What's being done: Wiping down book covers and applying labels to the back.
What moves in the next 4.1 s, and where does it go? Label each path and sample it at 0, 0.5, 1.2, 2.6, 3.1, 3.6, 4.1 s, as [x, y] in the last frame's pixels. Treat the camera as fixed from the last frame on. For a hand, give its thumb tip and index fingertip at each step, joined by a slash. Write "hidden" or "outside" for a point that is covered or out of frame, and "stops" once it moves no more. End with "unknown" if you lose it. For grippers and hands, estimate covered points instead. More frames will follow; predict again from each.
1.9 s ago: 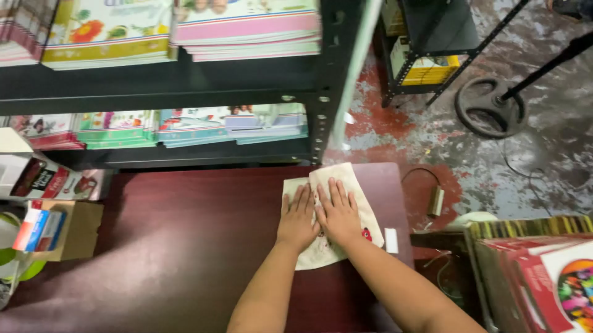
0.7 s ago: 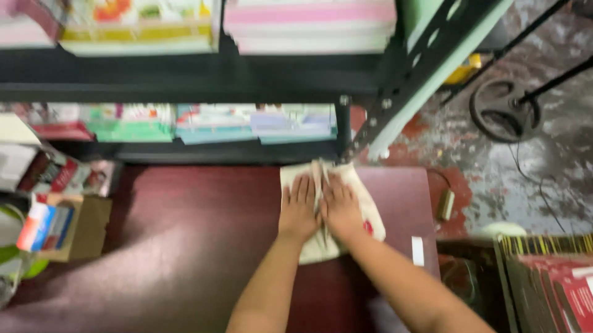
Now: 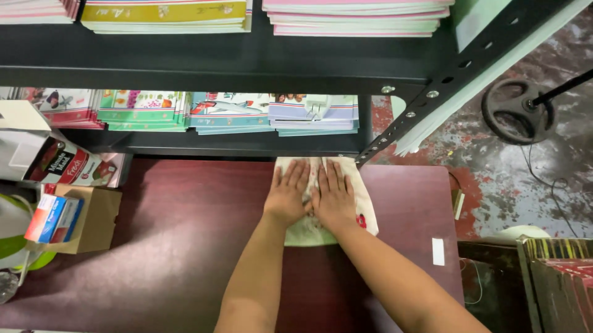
cream cleaning cloth: [322, 203] [311, 200] [351, 249] [386, 274] [398, 295] [413, 297] [407, 302]
left hand: [313, 202]/[307, 167] [305, 198]/[287, 165] [361, 238]/[358, 210] [390, 260]/[392, 234] [411, 303]/[414, 272] [435, 309]/[442, 280] [432, 301]/[438, 282]
right hand: [313, 189]/[321, 168] [304, 190]/[317, 165] [362, 226]/[375, 199] [394, 252]/[399, 226] [415, 291]/[435, 267] [435, 294]/[452, 270] [443, 298]/[451, 269]

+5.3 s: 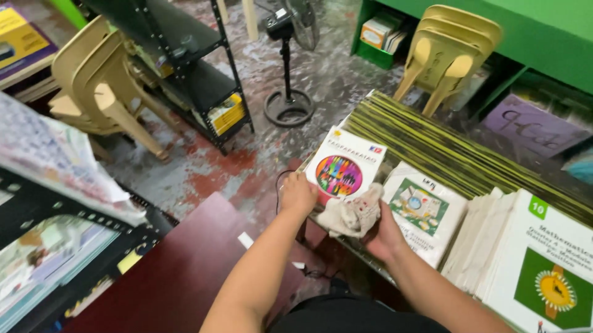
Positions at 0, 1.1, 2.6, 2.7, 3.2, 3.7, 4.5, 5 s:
cream cleaning cloth: [350, 214] [314, 235] [218, 275] [175, 319] [166, 326] [178, 317] [176, 330] [270, 277]
red and white Pagpapakatao 10 textbook: [343, 168] [269, 236] [257, 270] [257, 266] [258, 267] [248, 262] [223, 274] [232, 282]
left hand: [314, 186]/[304, 180] [223, 247]/[255, 230] [182, 278]/[205, 263] [180, 279]/[203, 265] [177, 284]/[200, 271] [177, 286]/[199, 274] [188, 284]/[211, 273] [171, 300]/[201, 281]
right hand: [378, 194]/[358, 197] [311, 218]/[303, 214] [209, 273]/[192, 251] [191, 332]/[173, 320] [184, 327]/[149, 319] [188, 315]/[169, 311] outside [247, 266]/[257, 241]

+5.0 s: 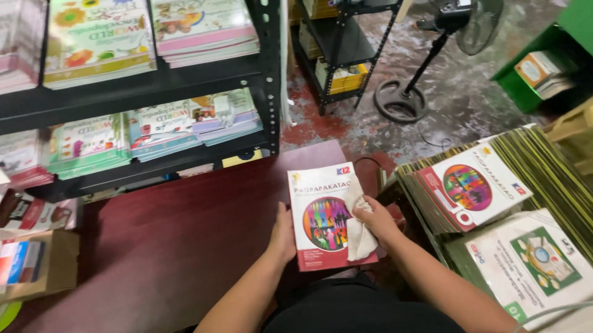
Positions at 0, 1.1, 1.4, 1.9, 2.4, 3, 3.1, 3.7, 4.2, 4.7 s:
cream cleaning cloth: [361, 231] [312, 234] [320, 234] [304, 233] [305, 220] [334, 218] [337, 220] [323, 227] [316, 225] [327, 221]
red and white Pagpapakatao 10 textbook: [330, 217] [308, 203] stops
left hand: [281, 204]/[303, 203] [305, 264]/[295, 239] [306, 266]/[297, 238] [303, 265]/[295, 237] stops
right hand: [349, 211]/[360, 197] [323, 242]/[317, 237] [307, 223]/[302, 217] [299, 226]/[287, 215] [297, 211]/[287, 204] [323, 200]/[319, 197] [334, 208]/[324, 196] [316, 218]/[308, 206] [302, 209]/[300, 196] [321, 214]/[311, 203]

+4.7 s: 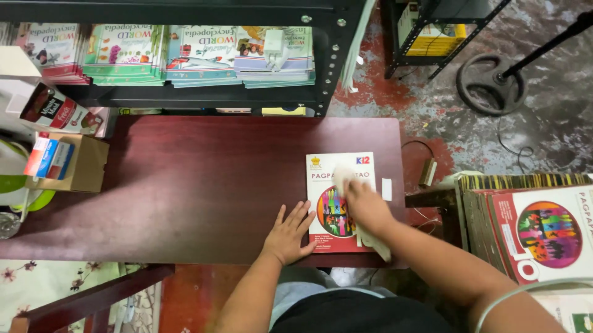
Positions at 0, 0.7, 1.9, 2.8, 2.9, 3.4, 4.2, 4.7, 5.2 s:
cream cleaning cloth: [358, 209] [355, 207] [314, 211] [323, 189] [323, 188] [310, 191] [342, 173] [344, 159] [339, 170]
left hand: [316, 243]/[315, 212] [310, 232]/[305, 206] [301, 236]/[296, 206] [301, 237]/[297, 208] [301, 238]/[297, 208] [300, 234]/[297, 205] [303, 236]/[299, 208] [302, 237]/[295, 207] [298, 240]/[292, 210]
right hand: [354, 200]/[346, 184] [350, 199]/[344, 182] [308, 200]/[299, 183] [321, 195]/[317, 177] [320, 197]/[317, 180] [311, 198]/[304, 178] [335, 170]/[328, 152] [338, 157]/[335, 141] [336, 166]/[334, 152]

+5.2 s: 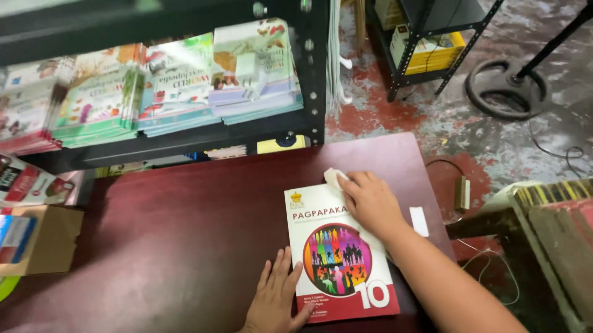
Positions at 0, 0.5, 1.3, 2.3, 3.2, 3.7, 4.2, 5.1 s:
cream cleaning cloth: [350, 199] [340, 234] [318, 218] [309, 225] [318, 211] [301, 200] [324, 214] [313, 212]
red and white Pagpapakatao 10 textbook: [338, 251] [338, 251] [322, 245] [316, 251] [307, 241] [296, 247] [287, 222] [296, 200]
left hand: [313, 304]/[298, 262] [300, 280]/[300, 248] [285, 188]/[289, 189] [285, 196]/[289, 195] [263, 194]/[261, 193] [259, 189]/[254, 188] [207, 172]/[214, 178] [259, 170]/[264, 159]
right hand: [346, 194]/[339, 178] [326, 206]/[323, 191] [299, 210]/[301, 205] [303, 234]/[305, 231] [301, 189]/[306, 170] [301, 188]/[326, 150] [323, 175]/[340, 175] [292, 184]/[310, 158]

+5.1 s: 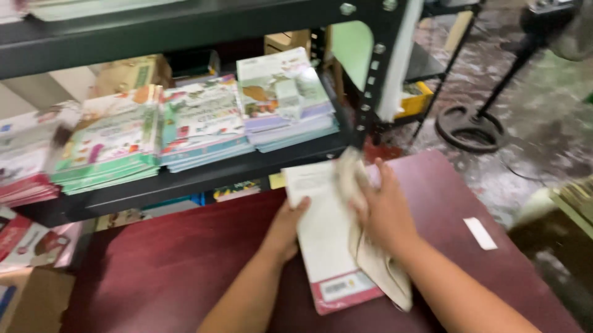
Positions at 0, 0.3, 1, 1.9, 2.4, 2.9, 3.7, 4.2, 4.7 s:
cream cleaning cloth: [371, 236] [356, 242] [351, 276] [376, 268] [360, 299] [360, 306] [388, 250] [387, 287] [374, 305]
red and white Pagpapakatao 10 textbook: [334, 233] [350, 235] [349, 268] [361, 280] [357, 278] [355, 282] [353, 283] [338, 293] [338, 298]
left hand: [304, 193]/[300, 187] [312, 191]/[315, 192] [307, 199]/[308, 201] [321, 203]/[316, 206] [321, 204]/[314, 206] [322, 204]/[316, 209] [321, 207]/[313, 200] [334, 219]/[340, 217] [333, 218]/[341, 214]
right hand: [344, 205]/[357, 177] [332, 236]/[333, 202] [320, 256]/[317, 237] [342, 231]/[344, 226] [322, 269]/[314, 258] [319, 281]/[311, 269] [361, 205]/[359, 192] [361, 259]/[360, 252] [344, 296]/[342, 305]

